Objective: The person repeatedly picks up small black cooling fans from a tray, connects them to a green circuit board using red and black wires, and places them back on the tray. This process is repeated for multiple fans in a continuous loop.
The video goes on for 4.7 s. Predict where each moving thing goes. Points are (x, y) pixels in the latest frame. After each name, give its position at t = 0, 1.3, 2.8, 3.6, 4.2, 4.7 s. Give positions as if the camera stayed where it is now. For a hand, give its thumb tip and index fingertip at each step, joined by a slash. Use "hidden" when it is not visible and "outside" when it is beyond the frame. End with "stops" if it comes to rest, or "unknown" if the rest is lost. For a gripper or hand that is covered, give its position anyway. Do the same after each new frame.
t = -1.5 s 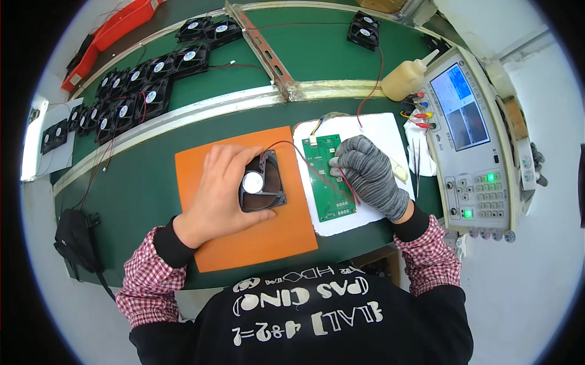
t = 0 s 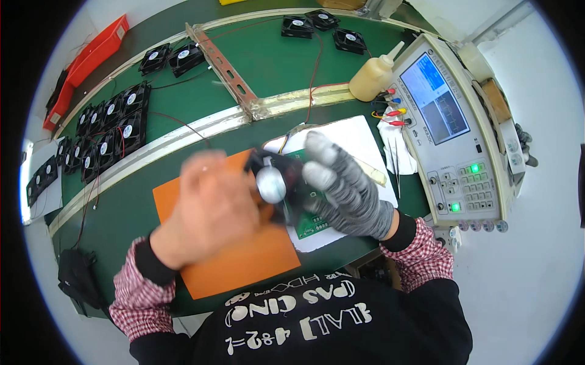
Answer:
black cooling fan: (276, 186) (239, 219) (311, 37) stops
black cooling fan: (131, 132) (131, 132) (167, 128) (192, 233) (114, 273) (96, 292)
black cooling fan: (105, 151) (105, 151) (105, 151) (105, 151) (105, 151) (117, 147)
left hand: (243, 211)/(241, 211) (254, 253)/(233, 189) (182, 151)/(172, 145) (184, 242)/(190, 242) (133, 288)/(102, 246) (126, 151)/(128, 148)
right hand: (304, 196)/(297, 166) (316, 186)/(300, 186) (319, 180)/(321, 158) (308, 217)/(289, 206) (302, 255)/(273, 257) (306, 245)/(278, 240)

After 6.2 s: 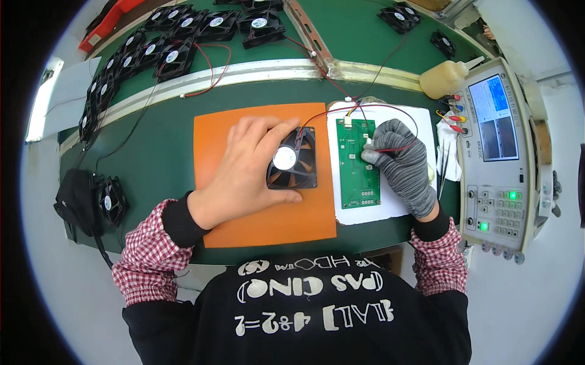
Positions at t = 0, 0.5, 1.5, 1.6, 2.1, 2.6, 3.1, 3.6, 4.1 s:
black cooling fan: (292, 159) (168, 276) (403, 11) stops
black cooling fan: (261, 27) (261, 27) (269, 34) (316, 51) (311, 128) (236, 154) (278, 187) (176, 311) outside
left hand: (288, 198)/(298, 123) (133, 298)/(266, 286) (262, 52)/(259, 12) (299, 77)/(301, 20) (315, 166)/(288, 77) (237, 142)/(212, 124) (265, 221)/(299, 156) (181, 334)/(256, 288) (259, 37)/(253, 12)
right hand: (364, 159)/(370, 151) (358, 164)/(367, 152) (384, 144)/(394, 133) (386, 159)/(410, 123) (344, 210)/(335, 179) (371, 157)/(370, 148) (356, 164)/(362, 152) (359, 166)/(367, 152) (379, 145)/(384, 135)

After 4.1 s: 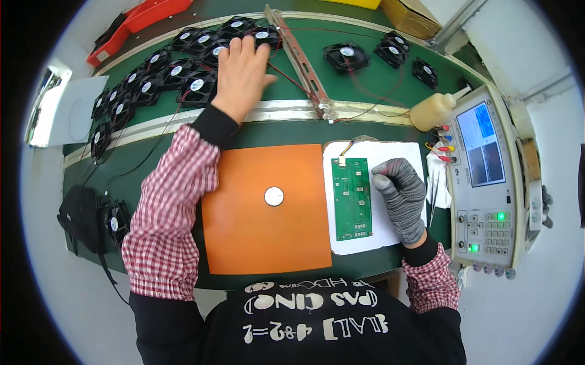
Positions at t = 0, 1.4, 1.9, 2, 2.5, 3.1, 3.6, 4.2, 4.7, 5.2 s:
black cooling fan: hidden (286, 214) (296, 284) (358, 173) (366, 44) stops
black cooling fan: (263, 37) (263, 37) (263, 37) (263, 37) (316, 70) (228, 148) (298, 202) (238, 311) (427, 82) (427, 82)
black cooling fan: (197, 88) (197, 88) (197, 88) (197, 88) (197, 88) (197, 88) (197, 88) (197, 88) (245, 168) (321, 271)
left hand: (268, 75)/(263, 51) (277, 235)/(291, 181) (298, 317)/(297, 238) (353, 209)/(363, 112) (292, 92)/(290, 91) (201, 178)/(204, 169) (294, 231)/(289, 163) (229, 313)/(271, 282) (253, 88)/(248, 68) (265, 282)/(266, 278)
right hand: (372, 179)/(377, 170) (354, 196)/(361, 187) (353, 196)/(358, 187) (359, 194)/(364, 186) (380, 182)/(397, 155) (368, 194)/(368, 185) (361, 194)/(361, 185) (353, 198)/(357, 189) (369, 185)/(375, 169) (350, 230)/(332, 218)

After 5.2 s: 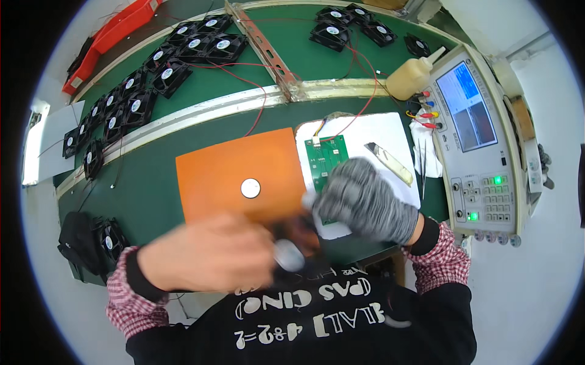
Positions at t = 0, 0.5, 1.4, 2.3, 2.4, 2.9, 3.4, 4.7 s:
black cooling fan: (291, 250) (255, 185) (253, 298) (332, 14) stops
black cooling fan: (225, 47) (225, 47) (225, 47) (276, 65) (296, 68) (128, 141) (260, 210) (348, 16)
black cooling fan: (171, 78) (171, 78) (171, 78) (171, 78) (171, 78) (171, 78) (171, 78) (192, 80)
left hand: (249, 270)/(248, 265) (218, 200)/(222, 187) (261, 297)/(248, 263) (248, 85)/(251, 42) (277, 100)/(275, 43) (105, 106)/(112, 98) (262, 240)/(264, 170) (200, 89)/(181, 60)
right hand: (332, 208)/(309, 197) (337, 172)/(340, 164) (337, 177)/(343, 169) (347, 175)/(367, 124) (347, 184)/(374, 115) (353, 178)/(350, 169) (337, 174)/(339, 166) (346, 164)/(352, 154)

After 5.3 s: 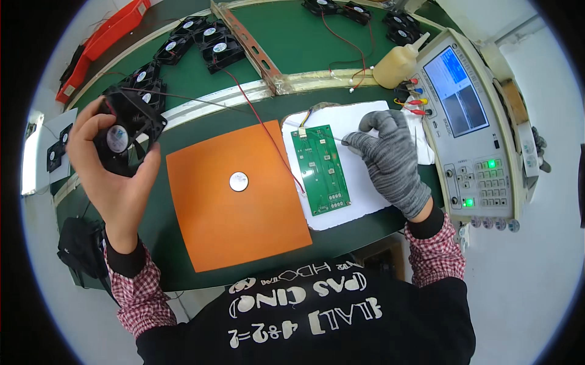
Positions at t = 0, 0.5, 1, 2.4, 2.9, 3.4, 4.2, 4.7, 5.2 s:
black cooling fan: (126, 132) (252, 185) (207, 330) (86, 269) (106, 223) stops
black cooling fan: (222, 52) (222, 52) (222, 52) (222, 52) (222, 52) (226, 38) (139, 94) (250, 167) (231, 241)
left hand: (157, 148)/(127, 123) (260, 220)/(248, 152) (204, 320)/(215, 289) (76, 285)/(69, 277) (109, 230)/(100, 218) (230, 54)/(227, 43) (151, 138)/(147, 133) (263, 208)/(252, 135) (233, 257)/(230, 197)
right hand: (356, 150)/(346, 139) (328, 164)/(328, 154) (322, 165)/(324, 155) (344, 142)/(343, 139) (338, 146)/(339, 141) (331, 152)/(332, 142) (342, 145)/(337, 133) (334, 159)/(333, 149) (330, 164)/(332, 152)

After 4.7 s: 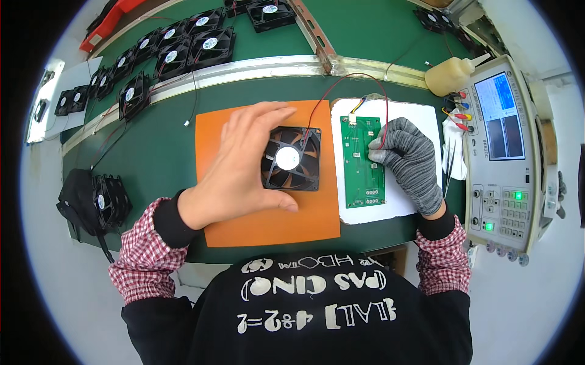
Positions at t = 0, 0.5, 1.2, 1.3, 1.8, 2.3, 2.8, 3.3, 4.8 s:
black cooling fan: (292, 159) (291, 277) (388, 26) outside stops
black cooling fan: (271, 14) (271, 14) (271, 14) (284, 11) (321, 227) (280, 159) (288, 168) (213, 324) (407, 1)
black cooling fan: (238, 5) (238, 5) (238, 5) (238, 5) (238, 5) (238, 5) (238, 5) (238, 5) (261, 171)
left hand: (292, 202)/(295, 118) (280, 283)/(289, 216) (341, 61)/(351, 2) (284, 26)/(286, 3) (268, 229)/(276, 225) (262, 198)/(264, 182) (286, 206)/(292, 127) (239, 299)/(255, 257) (260, 163)/(257, 130)
right hand: (373, 156)/(375, 146) (369, 161)/(372, 149) (374, 155)/(380, 146) (375, 149)/(381, 132) (359, 198)/(350, 178) (375, 149)/(373, 138) (371, 160)/(371, 149) (369, 160)/(373, 150) (374, 151)/(372, 139)

